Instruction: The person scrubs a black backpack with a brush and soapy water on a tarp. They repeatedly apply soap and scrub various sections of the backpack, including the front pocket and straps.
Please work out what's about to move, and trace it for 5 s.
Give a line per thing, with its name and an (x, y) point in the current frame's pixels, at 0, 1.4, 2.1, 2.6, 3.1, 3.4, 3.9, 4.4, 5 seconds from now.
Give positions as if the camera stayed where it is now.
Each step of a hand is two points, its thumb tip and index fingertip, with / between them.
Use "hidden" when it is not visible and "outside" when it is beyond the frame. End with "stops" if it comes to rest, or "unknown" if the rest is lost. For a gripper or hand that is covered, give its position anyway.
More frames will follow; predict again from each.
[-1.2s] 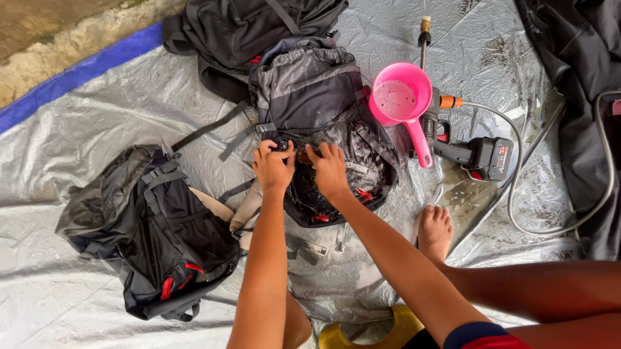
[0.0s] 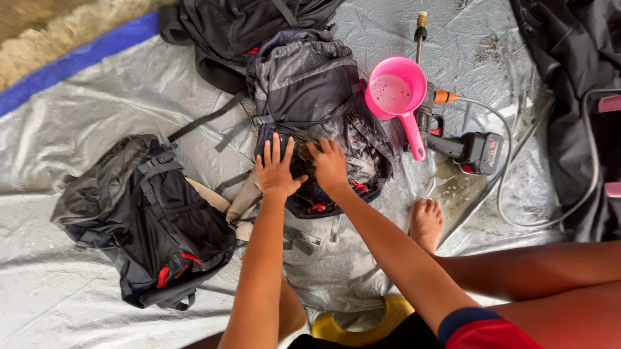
small scrub brush: (310, 152) (349, 161) (361, 162) (320, 153) (299, 146) (360, 161) (334, 160) (306, 146) (307, 150)
right hand: (319, 160)/(309, 145) (346, 166)/(342, 153) (365, 171)/(358, 154) (325, 158)/(317, 144) (303, 155)/(300, 134) (358, 173)/(358, 154) (334, 166)/(327, 153) (310, 156)/(306, 138) (311, 162)/(306, 142)

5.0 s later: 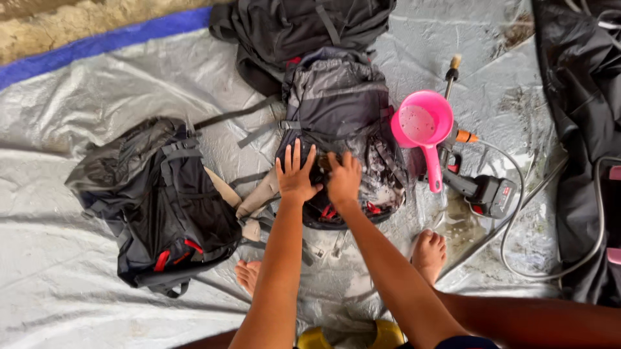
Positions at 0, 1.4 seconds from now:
small scrub brush: (329, 163) (374, 182)
right hand: (331, 174)/(330, 155) (378, 193)/(376, 171)

